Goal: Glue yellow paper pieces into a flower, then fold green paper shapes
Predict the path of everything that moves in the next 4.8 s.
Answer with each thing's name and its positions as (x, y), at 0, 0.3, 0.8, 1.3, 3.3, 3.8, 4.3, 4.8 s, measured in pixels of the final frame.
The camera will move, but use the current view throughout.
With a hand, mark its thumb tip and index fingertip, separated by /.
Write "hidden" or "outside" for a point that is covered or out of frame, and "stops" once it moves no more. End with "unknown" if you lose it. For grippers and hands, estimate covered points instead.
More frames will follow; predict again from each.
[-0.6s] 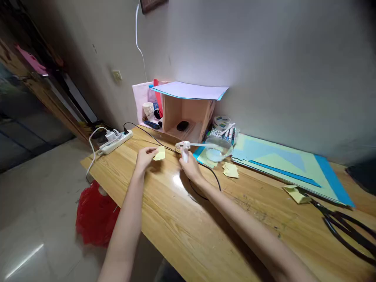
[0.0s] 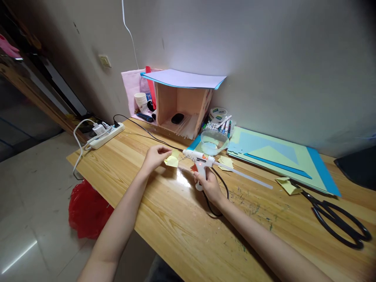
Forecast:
white hot glue gun: (200, 161) (200, 161) (198, 162) (198, 162) hidden hidden (176, 144) (176, 144)
folded yellow paper piece: (172, 160) (174, 160) (175, 162) (175, 162) (177, 175) (187, 176) (199, 170) (200, 172)
left hand: (174, 153)/(172, 152) (174, 153)/(173, 151) (176, 154)/(175, 153) (177, 154)/(175, 153) (183, 168)/(183, 166) (190, 169)/(191, 167) (195, 164)/(195, 163) (198, 168)/(196, 165)

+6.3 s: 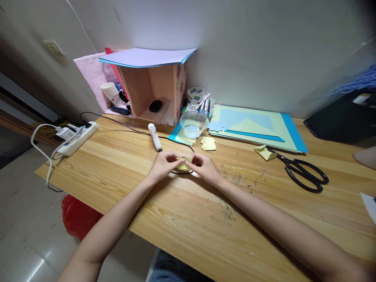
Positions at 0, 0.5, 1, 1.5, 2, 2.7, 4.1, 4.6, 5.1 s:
folded yellow paper piece: (184, 164) (183, 161) (184, 165) (186, 168) (182, 162) (181, 157) (172, 169) (148, 159) (143, 152)
left hand: (185, 161)/(182, 163) (183, 158)/(180, 160) (187, 162)/(183, 165) (187, 164)/(182, 167) (182, 158)/(177, 163) (181, 154)/(175, 150) (178, 161)/(173, 162) (152, 150)/(152, 152) (144, 146)/(143, 148)
right hand: (186, 163)/(192, 166) (190, 159)/(189, 162) (190, 158)/(190, 162) (188, 162)/(190, 163) (192, 158)/(195, 160) (185, 165)/(186, 165) (193, 156)/(188, 158) (183, 163)/(184, 164) (151, 142)/(152, 139)

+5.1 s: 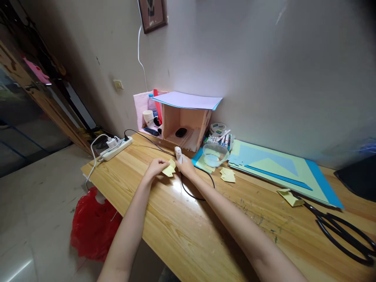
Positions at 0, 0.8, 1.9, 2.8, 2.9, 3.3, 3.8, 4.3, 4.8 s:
white hot glue gun: (179, 154) (198, 171) (197, 172) (197, 172) (197, 172) (197, 172) (187, 163) (179, 156) (181, 157)
folded yellow paper piece: (169, 169) (179, 173) (180, 175) (178, 173) (178, 173) (178, 173) (184, 187) (195, 191) (201, 183)
left hand: (171, 164)/(169, 166) (178, 169)/(178, 169) (180, 169)/(179, 170) (180, 167)/(178, 168) (180, 166)/(178, 168) (180, 165)/(178, 167) (190, 180)/(189, 181) (200, 184)/(199, 186) (201, 175)/(198, 176)
right hand: (176, 161)/(177, 159) (195, 182)/(194, 185) stops

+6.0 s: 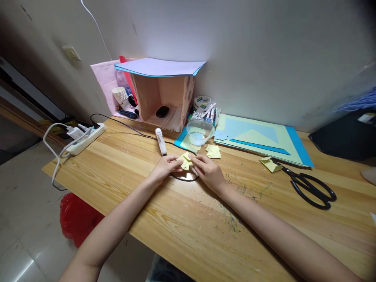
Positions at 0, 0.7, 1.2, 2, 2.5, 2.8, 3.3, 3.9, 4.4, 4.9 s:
folded yellow paper piece: (186, 161) (187, 165) (187, 167) (185, 164) (186, 163) (187, 166) (188, 170) (188, 170) (189, 170) (187, 165)
left hand: (185, 161)/(186, 161) (186, 165)/(187, 163) (187, 164)/(186, 165) (185, 167)/(187, 165) (188, 162)/(185, 167) (186, 160)/(182, 168) (189, 163)/(183, 171) (189, 163)/(182, 170) (189, 164)/(184, 170) (188, 164)/(186, 165)
right hand: (195, 165)/(188, 156) (193, 166)/(191, 164) (191, 165)/(193, 167) (191, 164)/(194, 165) (191, 162)/(195, 165) (191, 164)/(193, 164) (192, 163)/(196, 165) stops

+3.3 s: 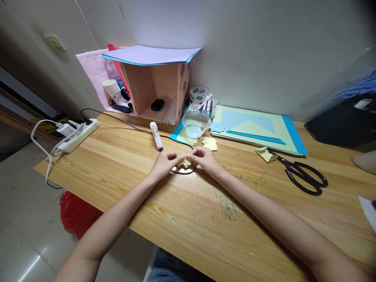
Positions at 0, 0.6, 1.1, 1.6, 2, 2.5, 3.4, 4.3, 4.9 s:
folded yellow paper piece: (184, 163) (184, 163) (185, 163) (183, 159) (183, 159) (182, 158) (183, 157) (212, 144) (212, 144)
folded yellow paper piece: (266, 154) (266, 154) (266, 154) (266, 154) (266, 154) (266, 154) (266, 154) (279, 151) (265, 149)
left hand: (185, 157)/(179, 165) (184, 156)/(178, 164) (185, 157)/(180, 163) (184, 158)/(182, 158) (186, 159)/(183, 159) (184, 158)/(182, 158) (182, 158)/(183, 155) (193, 167)/(196, 156) (194, 165)/(197, 159)
right hand: (187, 156)/(192, 158) (187, 156)/(191, 159) (187, 156)/(191, 160) (188, 155)/(192, 159) (188, 156)/(190, 158) (188, 155)/(190, 159) (190, 153)/(191, 161) (257, 140)/(253, 139) (262, 141)/(257, 141)

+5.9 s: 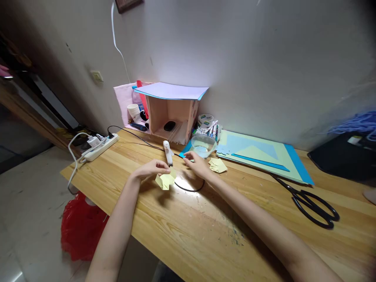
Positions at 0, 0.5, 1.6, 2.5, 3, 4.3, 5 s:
white hot glue gun: (168, 152) (171, 149) (186, 165) (186, 164) (185, 165) (186, 164) (175, 146)
folded yellow paper piece: (166, 179) (158, 167) (170, 170) (169, 170) (169, 170) (168, 168) (164, 175)
left hand: (169, 173)/(169, 174) (160, 164)/(160, 166) (169, 165)/(168, 167) (169, 165)/(168, 167) (170, 164)/(168, 167) (167, 163)/(166, 165) (168, 167)/(168, 170)
right hand: (184, 159)/(184, 156) (171, 156)/(170, 156) (184, 176)/(186, 180) (184, 177)/(189, 182) (184, 176)/(189, 182) (184, 175)/(187, 180) (173, 155)/(173, 159)

